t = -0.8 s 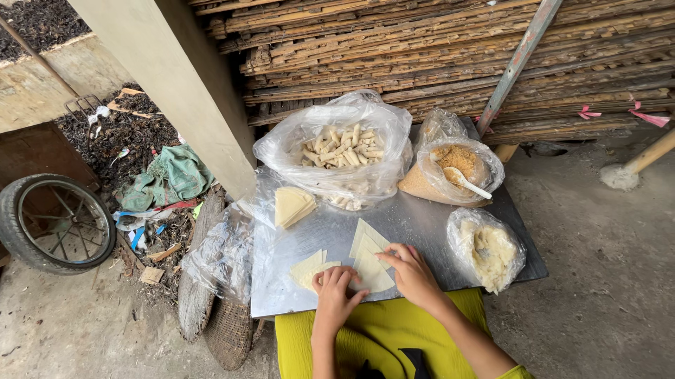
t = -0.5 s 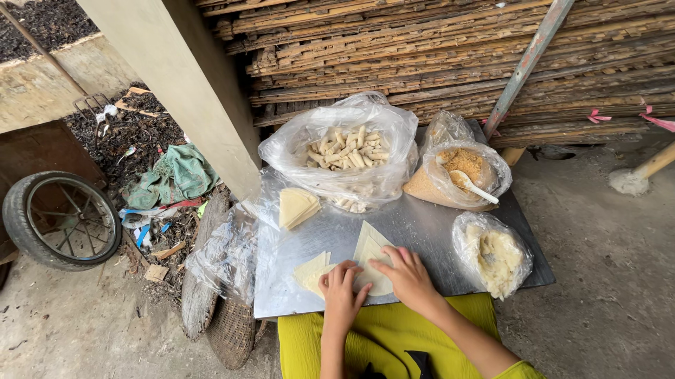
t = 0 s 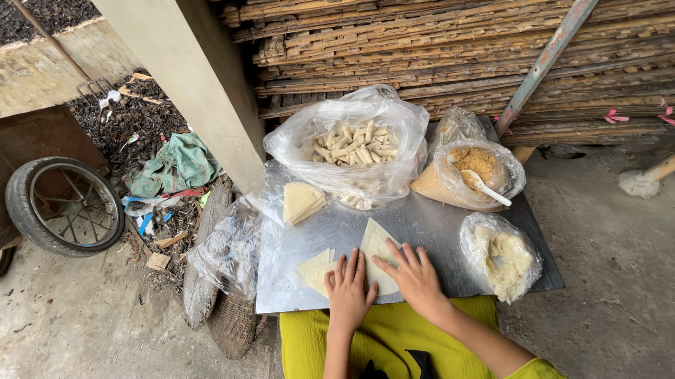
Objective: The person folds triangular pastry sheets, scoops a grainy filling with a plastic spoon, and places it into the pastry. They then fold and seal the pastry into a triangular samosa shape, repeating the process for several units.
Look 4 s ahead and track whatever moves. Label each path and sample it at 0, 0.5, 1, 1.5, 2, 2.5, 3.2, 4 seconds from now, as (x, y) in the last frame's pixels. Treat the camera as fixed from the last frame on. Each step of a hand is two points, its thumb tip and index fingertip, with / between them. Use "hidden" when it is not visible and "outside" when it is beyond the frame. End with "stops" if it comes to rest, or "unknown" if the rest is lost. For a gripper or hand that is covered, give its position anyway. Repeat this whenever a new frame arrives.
white plastic spoon: (485, 188) (485, 188) (485, 188) (485, 188) (485, 188) (485, 188) (491, 170) (442, 236)
right hand: (404, 272)/(374, 254) (407, 269)/(371, 254) (405, 249)/(374, 225) (402, 236)/(376, 206) (388, 223)/(373, 205) (399, 226)/(382, 208) (497, 180)/(500, 170) (466, 254)/(460, 241)

